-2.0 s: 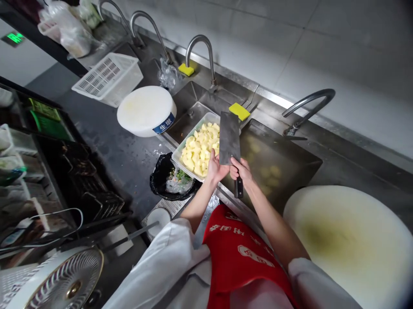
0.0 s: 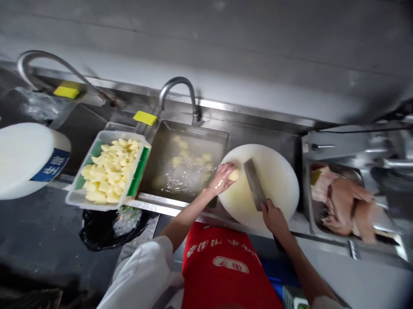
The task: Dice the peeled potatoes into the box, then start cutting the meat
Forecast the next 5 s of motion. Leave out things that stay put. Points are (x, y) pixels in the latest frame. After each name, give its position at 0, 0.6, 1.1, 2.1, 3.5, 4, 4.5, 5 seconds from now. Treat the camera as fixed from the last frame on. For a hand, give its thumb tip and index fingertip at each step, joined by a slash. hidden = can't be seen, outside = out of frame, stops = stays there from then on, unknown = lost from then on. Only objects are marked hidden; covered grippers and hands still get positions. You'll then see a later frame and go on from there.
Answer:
steel cleaver: (255, 185) (268, 202) (262, 197) (255, 184) (267, 197) (264, 201) (287, 197) (284, 183)
peeled potato: (233, 174) (253, 188) (251, 189) (252, 188) (260, 191) (257, 192) (262, 190) (265, 189)
left hand: (236, 182)/(237, 170) (249, 188)/(251, 186) (248, 189)/(252, 187) (257, 193)/(256, 190) (253, 190)/(253, 190) (254, 189)/(254, 190) (252, 184)/(252, 185) (277, 172)/(275, 176)
right hand: (262, 206)/(263, 207) (281, 227)/(280, 229) (277, 219)/(277, 221) (268, 199)/(267, 202) (284, 221)/(285, 224) (278, 221)/(279, 224) (297, 224)/(299, 227) (291, 205)/(290, 208)

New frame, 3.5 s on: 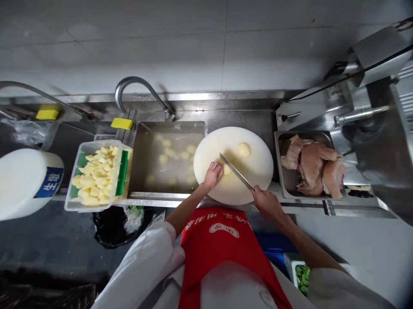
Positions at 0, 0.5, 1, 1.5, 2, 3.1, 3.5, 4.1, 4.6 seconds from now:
steel cleaver: (237, 173) (237, 178) (255, 170) (253, 157) (268, 177) (252, 179) (242, 180) (231, 188) (257, 173)
peeled potato: (225, 169) (224, 170) (226, 168) (228, 167) (228, 167) (224, 169) (225, 174) (216, 179) (234, 166)
left hand: (223, 170)/(225, 170) (224, 169)/(226, 170) (221, 164)/(222, 166) (245, 149)/(245, 153) (237, 150)/(248, 150) (218, 172)/(227, 166) (219, 177)/(218, 175) (219, 181)/(220, 181) (234, 165)/(234, 156)
right hand: (252, 192)/(255, 194) (249, 193)/(252, 195) (263, 191)/(267, 194) (260, 176)/(261, 180) (273, 200)/(275, 205) (260, 201)/(262, 204) (251, 203)/(254, 207) (243, 206)/(246, 209) (262, 196)/(263, 198)

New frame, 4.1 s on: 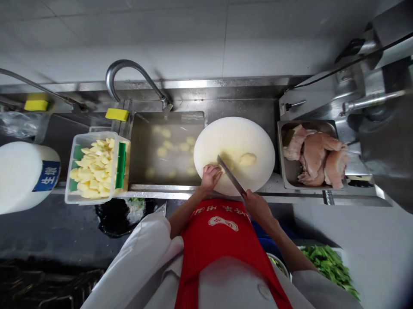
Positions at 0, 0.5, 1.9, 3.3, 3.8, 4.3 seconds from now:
steel cleaver: (232, 178) (259, 163) (124, 165) (233, 162) stops
peeled potato: (218, 169) (236, 156) (86, 171) hidden hidden hidden
left hand: (221, 171)/(221, 171) (236, 154)/(236, 145) (100, 162)/(91, 159) unknown
right hand: (245, 195)/(248, 198) (264, 185)/(264, 187) (132, 181)/(140, 184) (226, 183)/(232, 188) unknown

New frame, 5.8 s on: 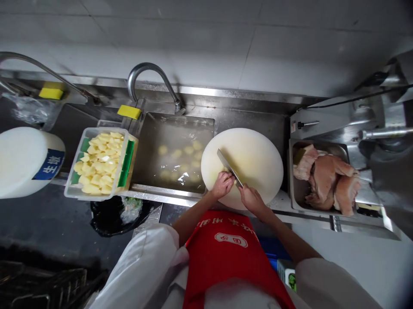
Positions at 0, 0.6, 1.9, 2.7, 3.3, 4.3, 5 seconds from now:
steel cleaver: (230, 169) (250, 166) (233, 179) (249, 189) (242, 173) (252, 185) (231, 168)
peeled potato: (228, 176) (234, 172) (219, 174) (219, 174) (239, 172) (231, 181) (230, 182)
thin potato sliver: hidden hidden (229, 162) (197, 173) hidden hidden hidden
left hand: (233, 181)/(235, 179) (239, 180)/(241, 178) (229, 164)/(230, 166) (196, 169)/(196, 170) (237, 175)/(239, 173) (227, 179)/(224, 179) (233, 188)/(235, 189)
right hand: (241, 189)/(243, 191) (260, 188)/(262, 192) (254, 200)/(250, 198) (262, 209)/(263, 213) (250, 191)/(253, 180) (260, 210)/(260, 214) (237, 190)/(237, 193)

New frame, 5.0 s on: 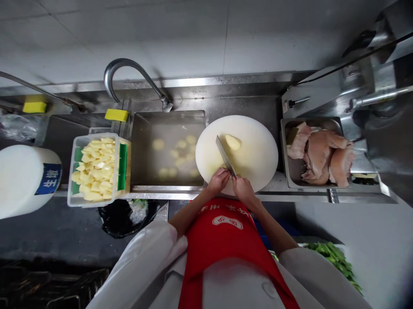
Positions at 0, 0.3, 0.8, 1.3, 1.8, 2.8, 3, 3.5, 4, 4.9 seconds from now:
steel cleaver: (226, 157) (250, 162) (247, 184) (242, 185) (247, 184) (243, 177) (262, 196) (240, 179) (245, 179) (253, 171)
peeled potato: (225, 171) (230, 172) (235, 173) (234, 174) (246, 170) (246, 170) (246, 170) (246, 170) (246, 170) (259, 169)
left hand: (230, 176)/(232, 177) (224, 173)/(234, 171) (232, 176)/(232, 175) (232, 178)/(232, 179) (233, 145)/(238, 142) (223, 163)/(225, 163) (218, 161)/(226, 155) (220, 171)/(220, 168) (221, 172)/(222, 169) (258, 171)/(257, 163)
right hand: (234, 177)/(234, 180) (258, 185)/(259, 190) (258, 207)/(259, 212) (257, 207)/(258, 212) (258, 203)/(258, 207) (259, 194)/(260, 197) (283, 218)/(284, 221) (252, 198)/(253, 201) (255, 199)/(256, 203) (250, 189)/(254, 196)

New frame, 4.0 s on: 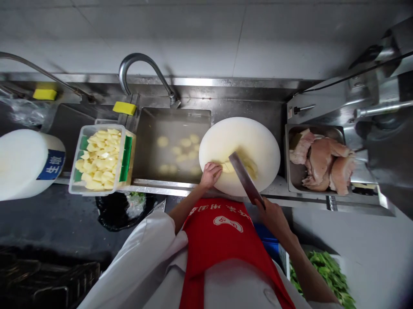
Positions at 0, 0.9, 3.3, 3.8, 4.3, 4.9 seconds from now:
steel cleaver: (246, 179) (255, 172) (231, 161) (229, 162) (231, 159) (243, 171)
peeled potato: (249, 169) (262, 169) hidden hidden hidden hidden
peeled potato: hidden hidden hidden hidden (183, 156) (228, 164)
left hand: (223, 171)/(224, 169) (259, 173)/(259, 165) unknown
right hand: (255, 200)/(255, 204) (250, 190)/(253, 198) (225, 179)/(227, 187) (223, 178)/(226, 185) (228, 173)/(235, 173) (255, 187)/(257, 186)

